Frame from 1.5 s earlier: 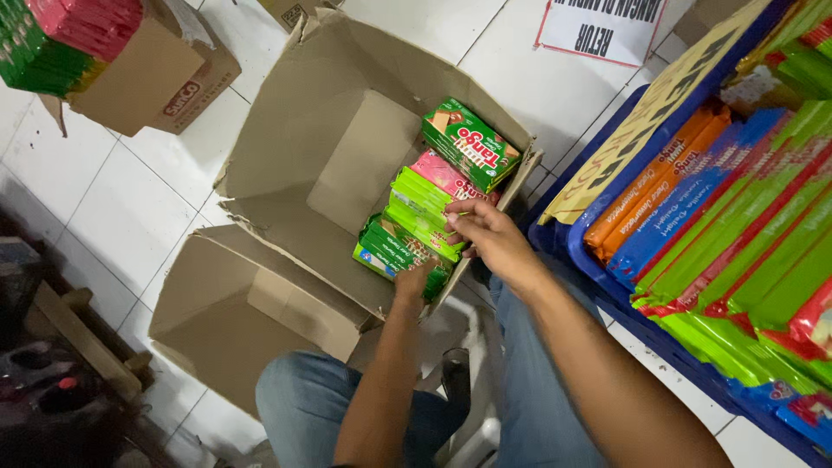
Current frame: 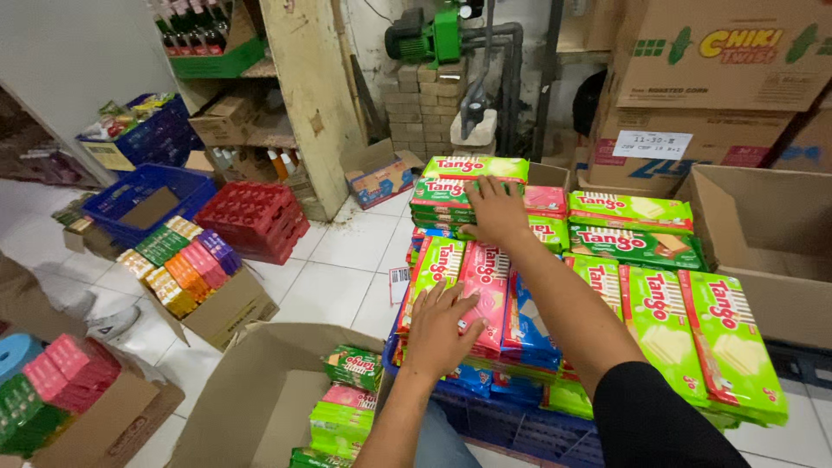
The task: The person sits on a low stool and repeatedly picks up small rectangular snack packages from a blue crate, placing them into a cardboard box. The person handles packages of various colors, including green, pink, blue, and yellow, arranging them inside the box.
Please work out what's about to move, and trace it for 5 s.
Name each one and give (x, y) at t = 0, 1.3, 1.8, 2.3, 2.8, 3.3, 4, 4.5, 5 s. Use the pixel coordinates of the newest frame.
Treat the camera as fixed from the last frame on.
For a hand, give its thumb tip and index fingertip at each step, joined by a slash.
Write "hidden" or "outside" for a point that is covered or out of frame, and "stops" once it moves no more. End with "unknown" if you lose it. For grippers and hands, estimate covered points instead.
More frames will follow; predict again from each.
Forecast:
dark green Tango wafer stack: (445, 198) (282, 445) (329, 454) (326, 453) (318, 455) stops
lime green Tango wafer stack: (476, 169) (476, 169) (476, 169) (476, 169) (476, 169) (476, 169) (473, 179) (314, 231) outside
left hand: (483, 327)/(479, 304) (260, 420)/(235, 459) (310, 424)/(288, 465) (328, 425)/(302, 438) (357, 373)/(354, 353) (492, 303)/(474, 254) (487, 303)/(464, 264) (315, 313)/(315, 293) (280, 462)/(289, 466)
right hand: (462, 236)/(467, 190) (302, 404)/(308, 373) (327, 417)/(327, 411) (328, 409)/(327, 405) outside/(388, 465) (481, 295)/(482, 302) (456, 196)/(447, 160) (283, 277)/(286, 202) (310, 448)/(325, 438)

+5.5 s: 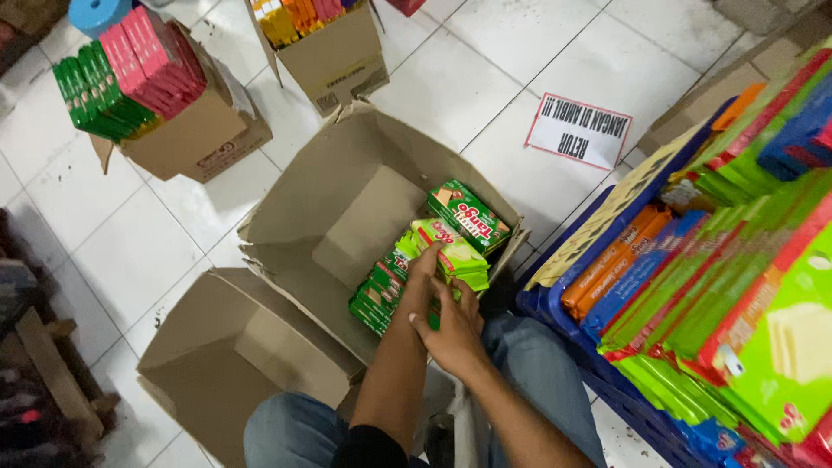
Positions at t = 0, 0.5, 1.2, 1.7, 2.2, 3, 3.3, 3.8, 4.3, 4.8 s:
large open cardboard box: (381, 227) (381, 227) (381, 239) (379, 236) (368, 259) (370, 229) (382, 227) (372, 230) (356, 220) (364, 212)
smaller empty cardboard box: (241, 358) (241, 358) (229, 375) (223, 421) (208, 420) (178, 419) stops
lime green Tango wafer stack: (445, 254) (389, 171) stops
dark green Tango wafer stack: (372, 309) (372, 309) (372, 309) (372, 309) (372, 309) (372, 309) (372, 309) (372, 309) (372, 309) (435, 250)
left hand: (455, 244)/(434, 261) (448, 302)/(443, 291) outside outside unknown
right hand: (412, 320)/(433, 283) (405, 325)/(423, 292) (411, 369)/(412, 361) (412, 365)/(412, 353) (375, 361)/(375, 347) (448, 300)/(465, 286) (454, 285)/(468, 272) (452, 227)/(464, 215) (449, 173)/(448, 165) (425, 269)/(400, 254)

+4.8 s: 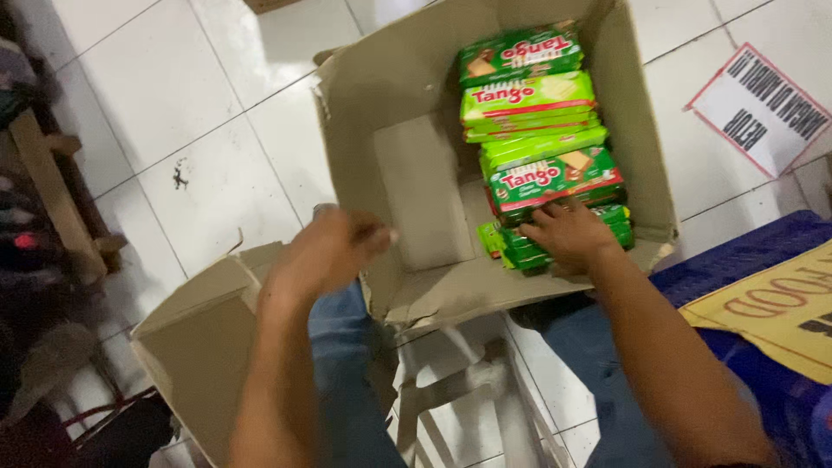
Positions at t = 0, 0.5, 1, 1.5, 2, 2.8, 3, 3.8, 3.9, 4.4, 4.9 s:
large open cardboard box: (494, 162) (499, 163) (492, 169) (488, 172) (496, 174) (483, 170) (483, 170) (457, 163) stops
dark green Tango wafer stack: (555, 182) (555, 182) (555, 182) (555, 182) (555, 182) (546, 183) (540, 197) (363, 147) (362, 143) (347, 130) (353, 136)
dark green Tango wafer stack: (562, 239) (498, 253) (404, 227) (395, 240) stops
left hand: (385, 245)/(381, 245) (343, 206)/(317, 189) (341, 219)/(331, 203) (343, 225)/(329, 202) (341, 223)/(324, 201) (343, 156)/(327, 139) (343, 196)/(310, 176) (333, 212)/(317, 196) (334, 213)/(316, 194) (337, 215)/(321, 192) (340, 218)/(323, 194)
right hand: (551, 266)/(523, 233) (491, 260)/(480, 238) (397, 224)/(413, 221) (388, 252)/(406, 231) (385, 251)/(397, 247) (532, 185)/(553, 220) (524, 193)/(549, 215) (356, 168)/(386, 151) (361, 164)/(383, 151) (352, 162)/(377, 140) (360, 168)/(384, 145)

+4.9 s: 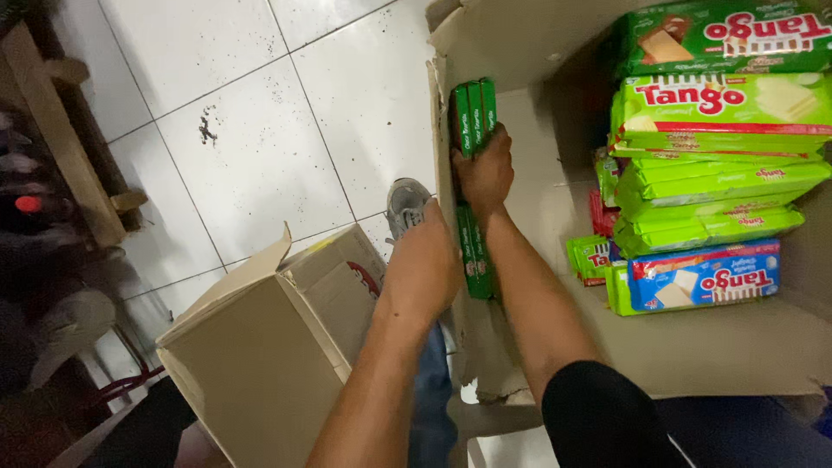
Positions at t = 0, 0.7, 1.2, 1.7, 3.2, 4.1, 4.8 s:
large open cardboard box: (630, 198) (628, 201) (628, 208) (634, 204) (631, 200) (637, 196) (653, 180)
dark green Tango wafer stack: (474, 130) (475, 138) (486, 143) (486, 153) (474, 140) (510, 248) (536, 236)
dark green Tango wafer stack: (474, 254) (474, 254) (474, 254) (476, 252) (518, 275) stops
left hand: (455, 257)/(429, 215) (455, 262)/(431, 222) (456, 263)/(431, 223) (458, 264)/(434, 228) (447, 257)/(430, 231) (442, 256)/(428, 231) (614, 235)/(618, 161)
right hand: (458, 161)/(496, 135) (465, 159)/(488, 136) (486, 176)/(509, 157) (466, 243)/(494, 220) (464, 199)/(504, 161) (510, 261)/(515, 247) (626, 166)/(632, 114)

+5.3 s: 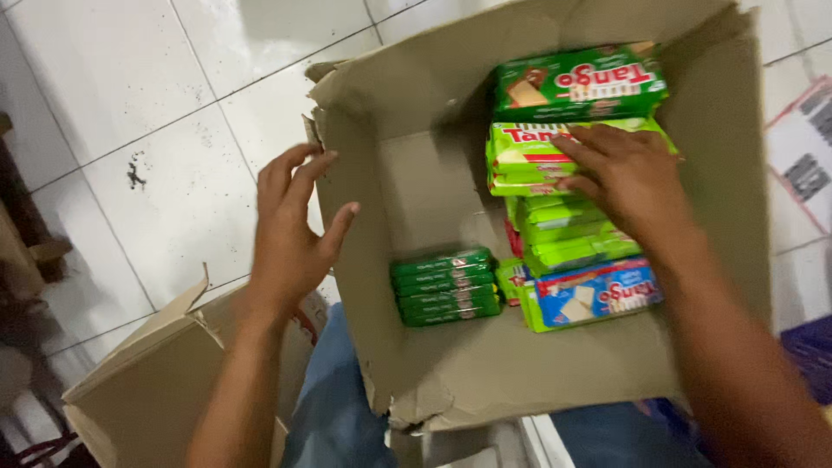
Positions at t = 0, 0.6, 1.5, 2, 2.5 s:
large open cardboard box: (539, 214) (500, 220) (531, 218) (532, 216) (540, 219)
lime green Tango wafer stack: (572, 156) (421, 238) (432, 232) (432, 232) (444, 238)
left hand: (354, 211)/(336, 164) (328, 218)/(301, 144) (338, 217)/(312, 145) (342, 222)/(324, 151) (455, 252)/(459, 237)
right hand: (561, 187)/(554, 149) (426, 253)/(429, 241) (446, 243)/(429, 223) (553, 153)/(532, 79) (572, 148)/(581, 67)

